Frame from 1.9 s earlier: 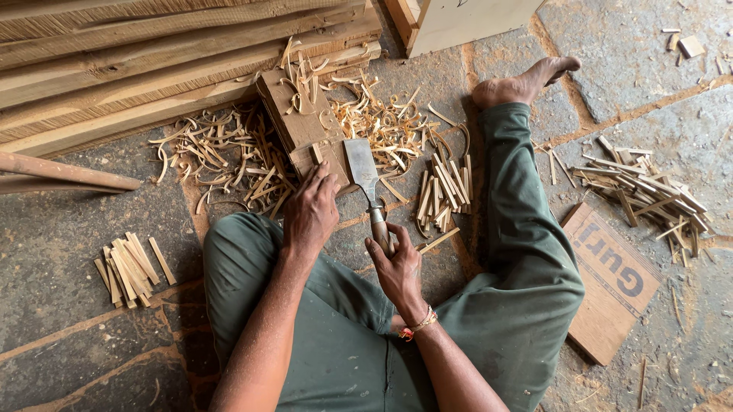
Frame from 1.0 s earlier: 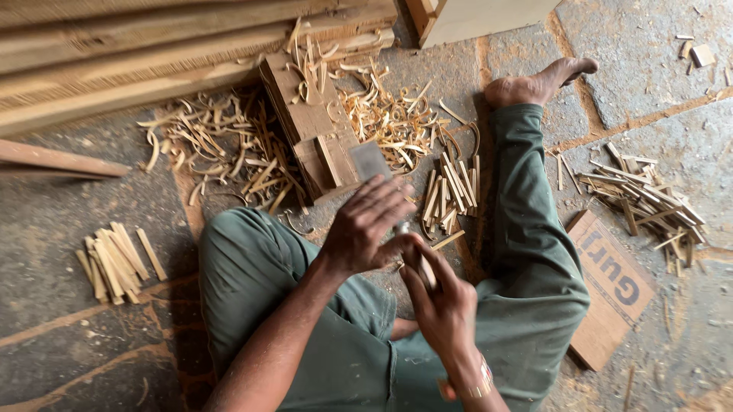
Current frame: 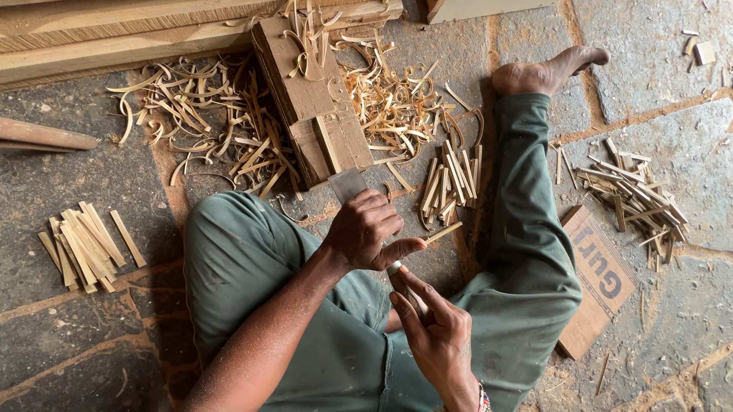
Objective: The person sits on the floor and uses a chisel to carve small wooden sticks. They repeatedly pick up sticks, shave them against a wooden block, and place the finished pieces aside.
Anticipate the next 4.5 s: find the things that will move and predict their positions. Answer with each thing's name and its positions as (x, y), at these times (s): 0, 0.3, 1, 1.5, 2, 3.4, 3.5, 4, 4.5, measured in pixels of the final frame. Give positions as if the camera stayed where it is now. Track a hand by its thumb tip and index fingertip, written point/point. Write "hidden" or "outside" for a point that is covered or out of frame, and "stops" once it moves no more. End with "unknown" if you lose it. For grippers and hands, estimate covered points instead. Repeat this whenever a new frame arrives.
wide chisel with wooden handle: (379, 243) (379, 242) (379, 242) (374, 242) (363, 200) (363, 191) (365, 191) (357, 192) (367, 195)
left hand: (423, 249)/(385, 236) (424, 248)/(385, 236) (424, 249)/(384, 238) (413, 240)/(407, 210) (401, 192)/(400, 154) (309, 157)/(301, 136) (356, 176)/(348, 156) (361, 186)/(362, 169) (373, 200)/(374, 180)
right hand: (396, 300)/(406, 269) (397, 300)/(406, 270) (396, 298)/(404, 270) (393, 291)/(393, 281) (379, 247)/(380, 242) (372, 237)/(376, 229) (371, 241)/(375, 232) (377, 237)/(376, 233) (379, 238)/(383, 230)

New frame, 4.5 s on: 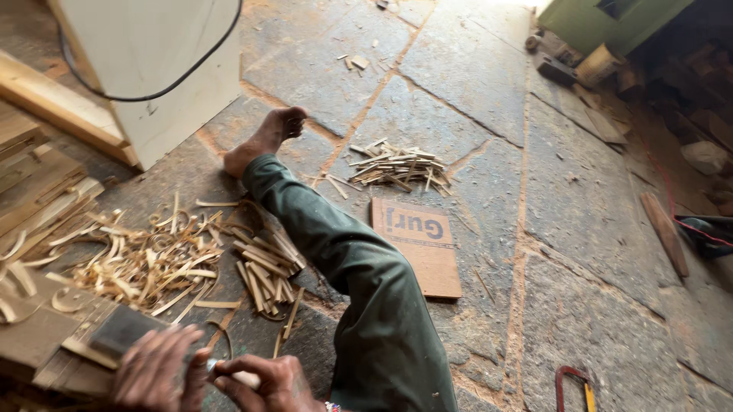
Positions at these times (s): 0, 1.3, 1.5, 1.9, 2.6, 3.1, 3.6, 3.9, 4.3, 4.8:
wide chisel with wooden handle: (183, 356) (230, 383) (229, 376) (176, 346) (194, 333) (192, 333) (195, 333) (194, 333) (221, 373) (224, 388)
small thin wooden stick: (89, 354) (89, 354) (89, 354) (88, 350) (87, 345) (79, 352) (81, 351) (92, 353) (76, 367) (76, 367)
left hand: (196, 352)/(189, 332) (269, 350)/(259, 334) (266, 343)/(257, 323) (217, 309)/(202, 280) (119, 336)/(107, 350) (100, 361)/(116, 374) (109, 354)/(112, 365) (95, 343)/(95, 361) (242, 351)/(231, 351) (240, 349)/(225, 378)
right hand: (223, 381)/(224, 370) (278, 406)/(278, 400) (274, 406)/(271, 404) (213, 371)/(220, 373) (237, 351)/(234, 342) (235, 353)/(232, 345) (235, 353)/(234, 344) (236, 353)/(234, 341) (281, 390)/(272, 373) (279, 409)/(268, 390)

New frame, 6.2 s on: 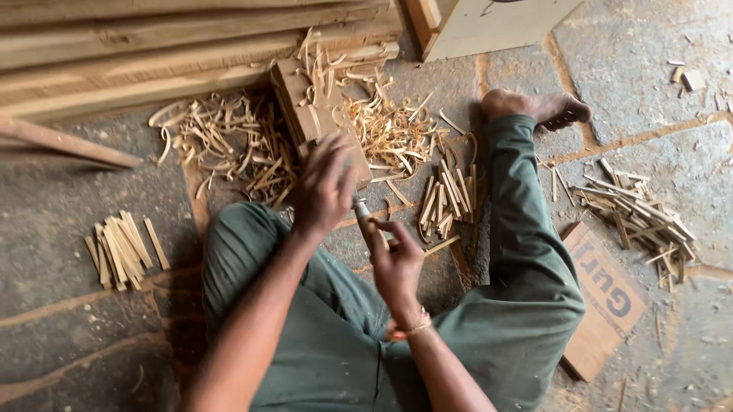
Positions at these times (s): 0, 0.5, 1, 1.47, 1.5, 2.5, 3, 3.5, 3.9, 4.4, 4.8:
wide chisel with wooden handle: (355, 192) (404, 215) (388, 219) (384, 233) (383, 234) (373, 249) (359, 212) (383, 200) (381, 250) (374, 249) (360, 211)
left hand: (353, 164)/(348, 143) (335, 165)/(326, 170) (329, 165)/(324, 172) (356, 186)/(356, 180) (371, 207)/(372, 189) (406, 242)/(397, 234) (393, 201)/(397, 174) (395, 205)/(403, 176) (415, 264)/(390, 250) (406, 253)/(405, 232) (386, 212)/(396, 191)
right hand: (371, 225)/(372, 220) (419, 258)/(418, 252) (408, 269)/(408, 258) (405, 284)/(408, 271) (405, 285)/(408, 272) (391, 297)/(392, 291) (377, 254)/(380, 261) (400, 240)/(400, 230) (405, 299)/(406, 280) (391, 294)/(392, 292) (374, 248)/(374, 251)

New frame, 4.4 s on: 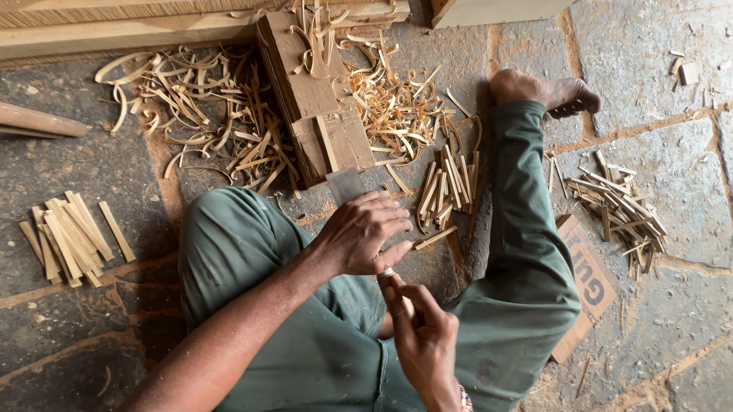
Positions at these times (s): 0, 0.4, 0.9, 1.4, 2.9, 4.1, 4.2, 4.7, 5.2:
wide chisel with wooden handle: (373, 243) (357, 198) (384, 179) (392, 177) (377, 249) (363, 224) (362, 219) (359, 203) (356, 194)
small thin wooden stick: (328, 143) (328, 143) (328, 143) (313, 129) (324, 139) stops
left hand: (407, 247)/(404, 223) (384, 199)/(395, 175) (335, 155)/(326, 143) (317, 147)/(310, 148) (414, 250)/(388, 242) (399, 204)/(396, 169) (396, 199)/(394, 168) (394, 177)/(394, 147) (394, 162)/(391, 138)
right hand: (392, 293)/(392, 290) (374, 242)/(373, 244) (400, 225)/(400, 213) (406, 221)/(403, 211) (406, 306)/(406, 286) (383, 271)/(384, 277) (384, 268)/(384, 271) (372, 241)/(377, 249) (371, 232)/(376, 239)

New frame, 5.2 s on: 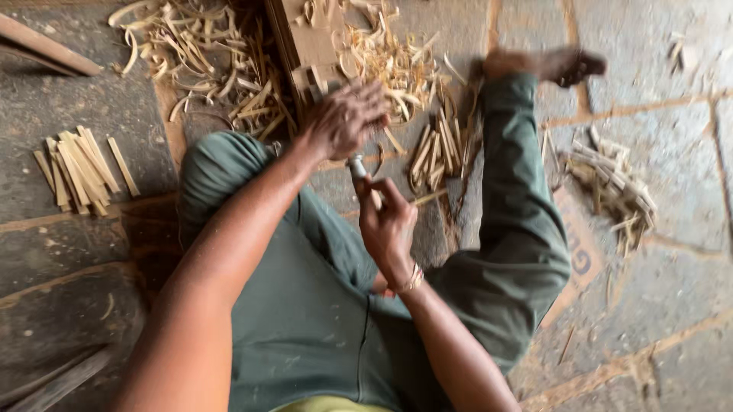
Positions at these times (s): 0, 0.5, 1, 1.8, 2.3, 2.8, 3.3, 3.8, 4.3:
wide chisel with wooden handle: (350, 149) (352, 152) (359, 152) (359, 156) (362, 139) (384, 135) (410, 119) (510, 142) (462, 142)
small thin wooden stick: (320, 82) (320, 82) (320, 82) hidden hidden (324, 83) (346, 134) (410, 281) (332, 94)
left hand: (387, 116)/(387, 100) (389, 133)/(390, 127) (400, 144)/(402, 140) (396, 102)/(408, 78) (359, 112)/(359, 108) (327, 91)/(320, 95) (366, 179)/(363, 168) (392, 256)/(396, 251) (333, 90)/(335, 107)
right hand: (363, 184)/(368, 193) (364, 193)/(367, 197) (367, 194)/(372, 197) (369, 194)/(374, 182) (383, 173)/(380, 169) (401, 174)/(398, 170) (419, 167)/(415, 159) (500, 223)/(491, 201) (468, 210)/(469, 192)

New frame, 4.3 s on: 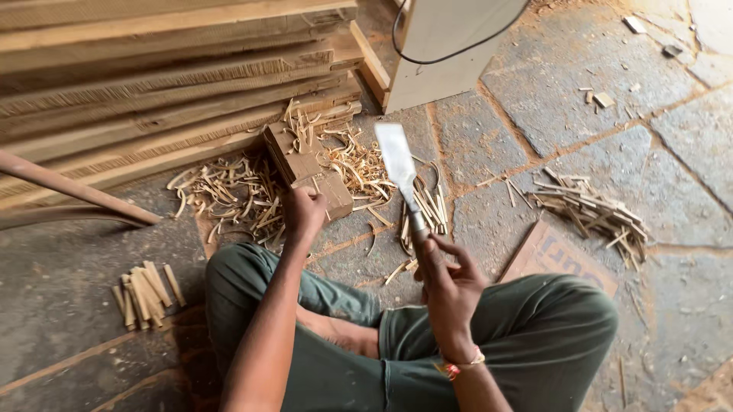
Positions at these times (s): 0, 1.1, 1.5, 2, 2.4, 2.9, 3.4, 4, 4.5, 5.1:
wide chisel with wooden handle: (410, 199) (358, 262) (358, 262) (355, 256) (339, 220) (367, 231) stops
left hand: (321, 193)/(324, 204) (385, 251)/(366, 260) (393, 267)/(386, 249) (375, 259)/(384, 227) (366, 225)/(374, 192) (356, 219)/(358, 221) (319, 203)/(313, 203) (323, 212)/(324, 212) (309, 204)/(304, 202) (310, 199)/(307, 199)
right hand: (432, 247)/(431, 235) (385, 298)/(385, 286) (378, 292)/(380, 292) (374, 287)/(374, 288) (349, 242)/(354, 242) (389, 261)/(390, 257) (383, 266)/(385, 263) stops

